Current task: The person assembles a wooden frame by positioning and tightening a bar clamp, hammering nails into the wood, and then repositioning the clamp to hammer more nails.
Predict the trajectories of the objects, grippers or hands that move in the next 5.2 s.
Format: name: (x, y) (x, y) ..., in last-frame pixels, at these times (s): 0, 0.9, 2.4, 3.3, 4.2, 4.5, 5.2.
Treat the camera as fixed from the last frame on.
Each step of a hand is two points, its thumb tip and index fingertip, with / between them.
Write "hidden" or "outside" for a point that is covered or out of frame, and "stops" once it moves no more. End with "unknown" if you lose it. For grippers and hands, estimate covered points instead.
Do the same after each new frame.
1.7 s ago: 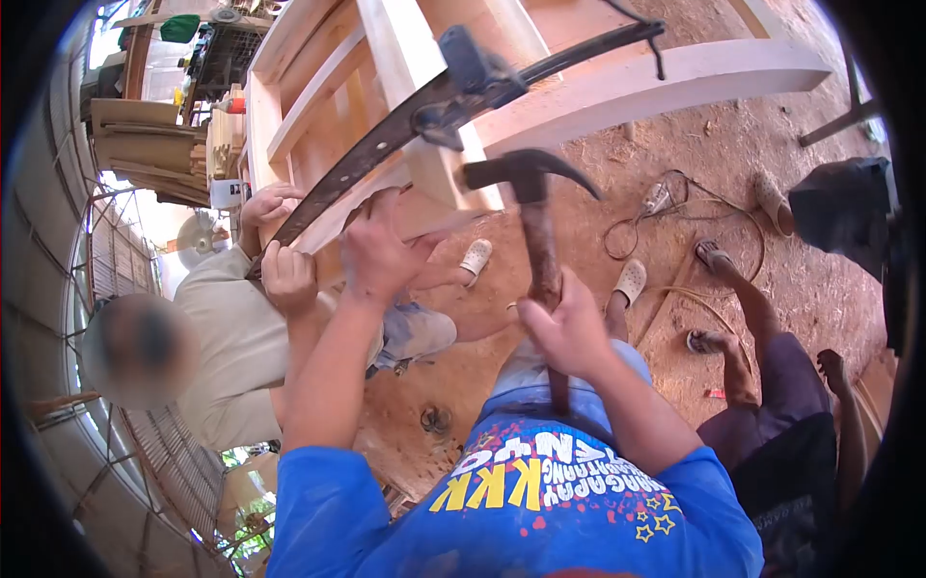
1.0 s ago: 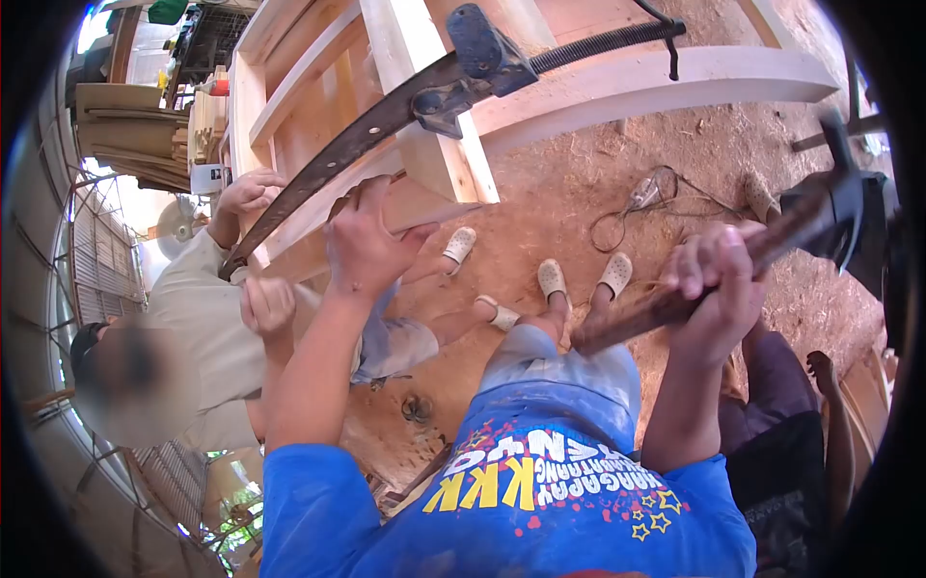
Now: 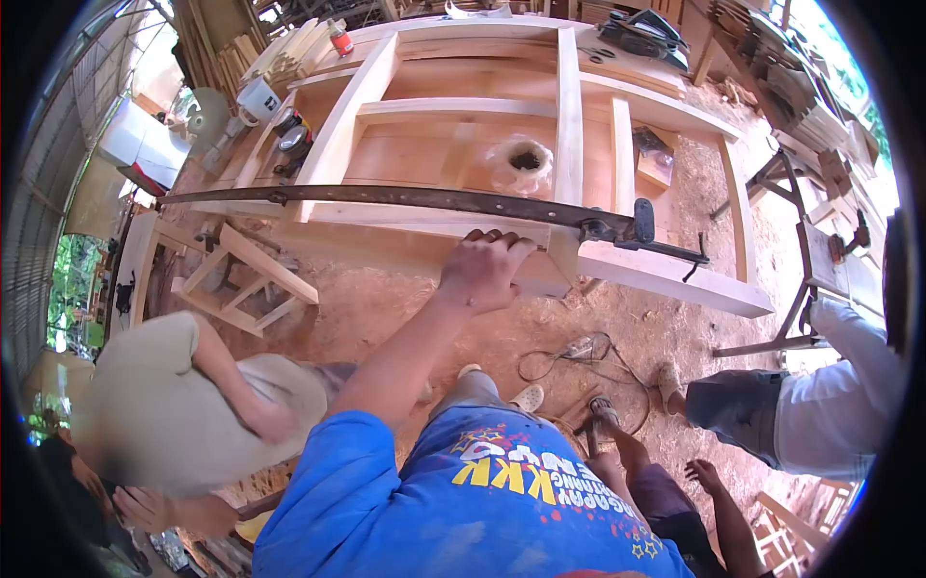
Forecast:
claw hammer with wooden handle: (558, 382) (514, 431) (423, 451) hidden (429, 439) (392, 451) (528, 415)
small metal nail: hidden hidden hidden hidden (528, 100) (534, 143) hidden
left hand: (518, 287)/(528, 248) (519, 161)/(523, 164) (524, 149)/(527, 147) (464, 58)/(476, 62) (522, 102)/(530, 105) (526, 144)/(545, 146) (518, 207)/(534, 199)
right hand: (629, 450)/(630, 446) (490, 440)/(490, 445) (415, 458)/(411, 460) (372, 476)/(376, 485) (405, 441)/(404, 447) (378, 441)/(372, 447) (507, 393)/(503, 408)

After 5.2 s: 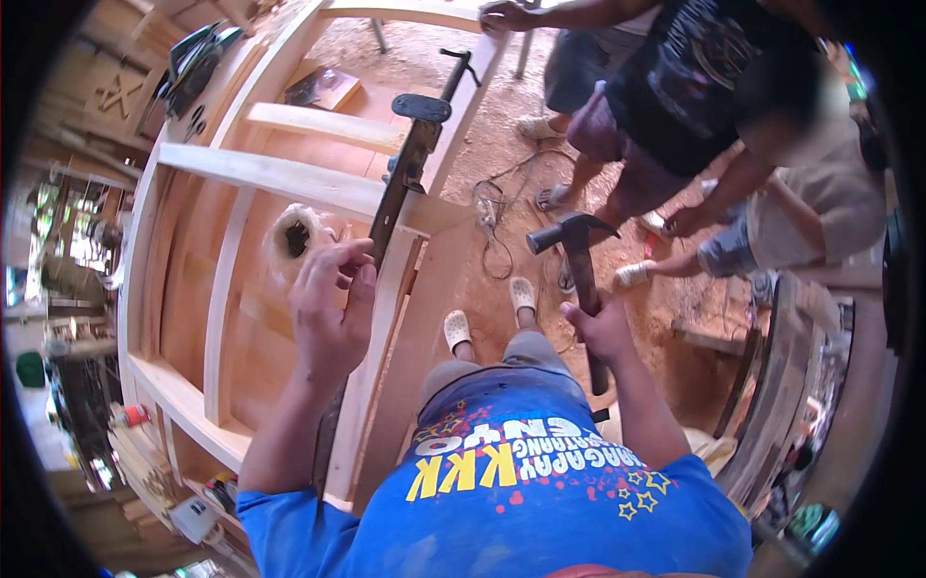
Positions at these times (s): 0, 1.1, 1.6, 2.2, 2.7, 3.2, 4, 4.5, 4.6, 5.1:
claw hammer with wooden handle: (583, 282) (463, 146) (469, 137) (469, 137) (469, 137) (469, 137) (522, 203) (539, 173) (519, 221) (520, 207)
left hand: (369, 266)/(364, 242) (382, 275)/(373, 276) (377, 277)/(370, 278) (373, 273)/(362, 281) (371, 276)/(362, 286) (388, 263)/(348, 254) (454, 280)/(411, 265) stops
right hand: (564, 304)/(578, 309) (489, 155)/(495, 146) (466, 49)/(458, 70) (447, 48)/(452, 72) (433, 56)/(460, 71) (496, 102)/(509, 87) (567, 215)/(562, 205) (558, 187)/(556, 183) (553, 213)/(549, 208) (553, 204)/(555, 196)

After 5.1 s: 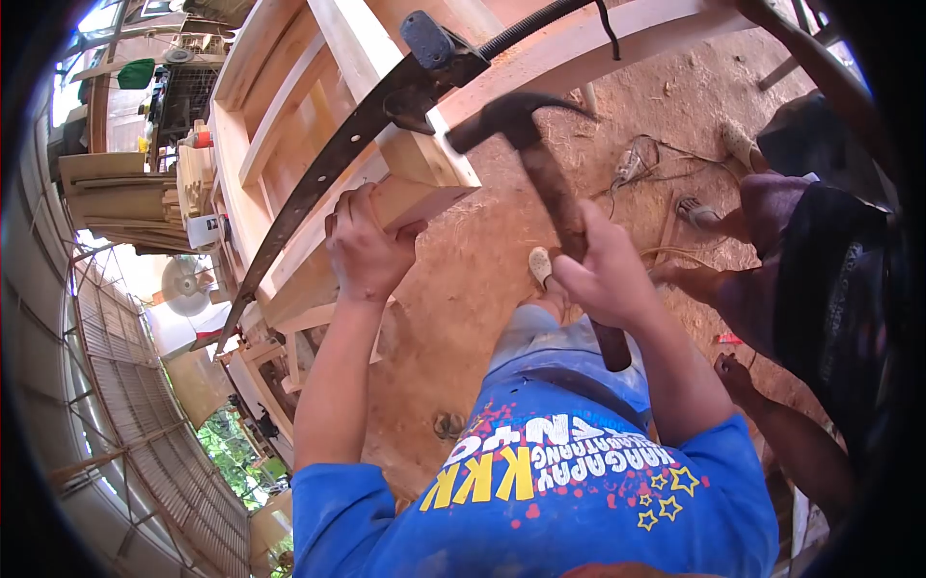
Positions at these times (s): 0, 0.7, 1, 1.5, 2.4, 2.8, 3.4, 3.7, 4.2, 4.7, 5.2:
claw hammer with wooden handle: (558, 205) (690, 180) (565, 199) (622, 258) (619, 263) (613, 257) (640, 219) (565, 221) (606, 214) (665, 235) (727, 259)
small metal nail: hidden hidden hidden hidden hidden (477, 152) (479, 159) (476, 161) (470, 171) stops
left hand: (415, 223)/(377, 186) (409, 224)/(373, 186) (408, 226)/(372, 184) (333, 223)/(331, 197) (484, 144)/(486, 134) (472, 155)/(464, 147) (471, 158)/(467, 152) (468, 160)/(463, 153) (465, 152)/(456, 131) (435, 222)/(392, 189) (432, 220)/(393, 188)
right hand: (562, 241)/(576, 236) (613, 200)/(625, 202) (552, 256)/(564, 242) (580, 290)/(593, 285) (612, 282)/(617, 278) (612, 288)/(614, 265) (633, 251)/(625, 232) (586, 248)/(595, 243) (615, 233)/(615, 235) (660, 224)/(657, 233) (723, 222)/(707, 235)

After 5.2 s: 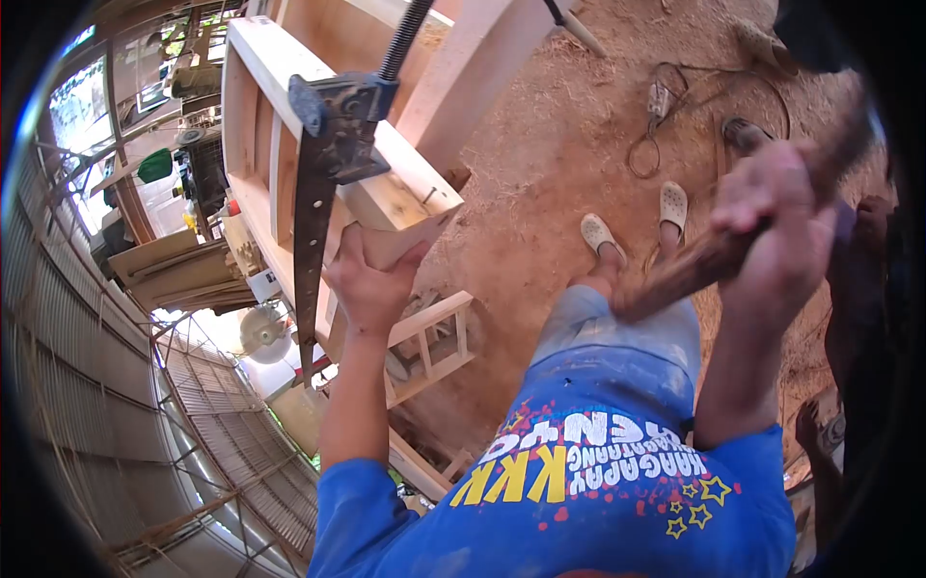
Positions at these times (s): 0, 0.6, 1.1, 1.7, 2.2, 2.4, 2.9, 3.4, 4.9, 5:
claw hammer with wooden handle: (774, 210) (526, 247) (553, 219) (636, 183) (532, 227) (692, 168) (573, 180) (508, 241) hidden hidden
left hand: (424, 245)/(374, 226) (425, 252)/(373, 232) (418, 248)/(368, 227) (422, 249)/(371, 228) (420, 252)/(365, 226) (421, 255)/(367, 228) (414, 257)/(362, 228) (407, 260)/(357, 229) (354, 351)/(334, 331) (354, 355)/(335, 335)
right hand: (750, 165)/(731, 191) (560, 265)/(564, 270) (555, 254)/(566, 252) (558, 241)/(568, 235) (545, 263)/(562, 241) (587, 214)/(605, 200) (562, 253)/(579, 246) (527, 292)/(535, 266) (694, 364)/(712, 348) (680, 431)/(706, 417)

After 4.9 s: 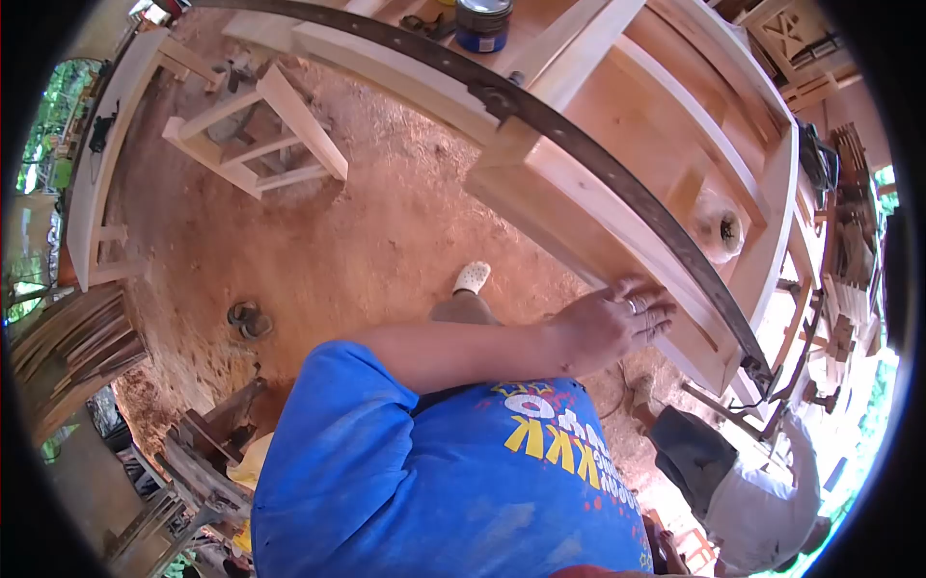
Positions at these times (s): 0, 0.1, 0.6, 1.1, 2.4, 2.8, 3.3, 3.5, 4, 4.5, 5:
claw hammer with wooden handle: hidden hidden hidden hidden (469, 324) (444, 358) (409, 369) (390, 284) (371, 260) (378, 258) (394, 353)
left hand: (637, 343)/(669, 322) (633, 343)/(664, 323) (628, 389)/(635, 375) (605, 478)/(590, 470) (424, 232)/(435, 226) (441, 72)/(451, 44) (497, 107)/(480, 101) (495, 108)/(469, 95) (494, 109)/(465, 93) (500, 100)/(471, 97) (561, 47)/(546, 62)
right hand: (631, 493)/(636, 492) (647, 515)/(652, 514) (572, 411)/(580, 409) (540, 379)/(546, 379) (462, 352)/(474, 359) (430, 366)/(434, 370) (411, 355)/(399, 354) (409, 282)/(392, 272) (395, 236)/(390, 233) (369, 246)/(378, 253) (283, 337)/(283, 335)

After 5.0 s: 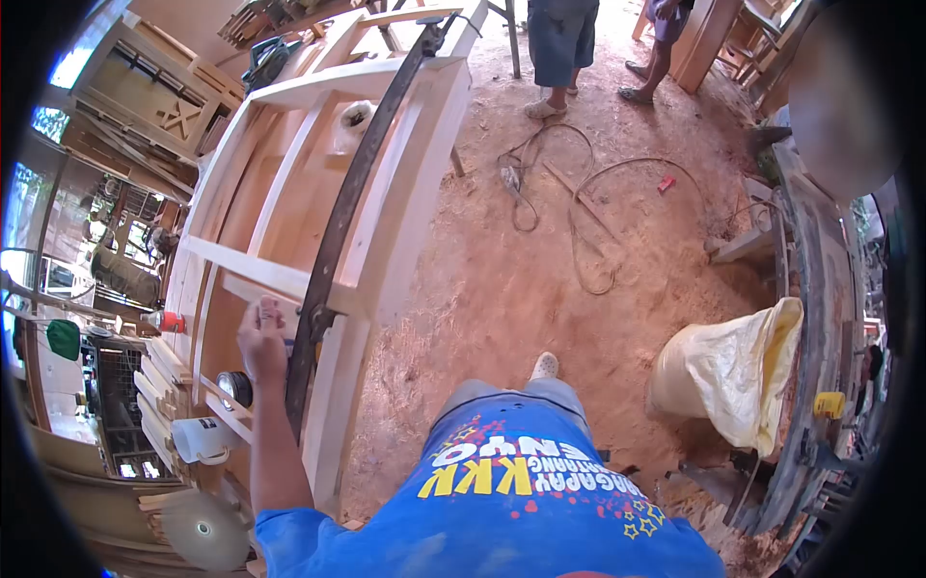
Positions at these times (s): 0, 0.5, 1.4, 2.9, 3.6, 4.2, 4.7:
claw hammer with wooden handle: (567, 343) (625, 315) (616, 236) (592, 166) (543, 134) (569, 109) (611, 118)
left hand: (264, 292)/(279, 301) (320, 112)/(322, 115) (355, 110)/(356, 110) (483, 47)/(487, 49) (480, 64)/(479, 66) (479, 57)/(482, 52) (423, 69)/(415, 78)
right hand: (606, 454)/(605, 455) (618, 326)/(620, 325) (612, 237)/(621, 244) (581, 168)/(584, 176) (529, 136)/(530, 145) (548, 101)/(540, 108) (571, 103)/(563, 111)

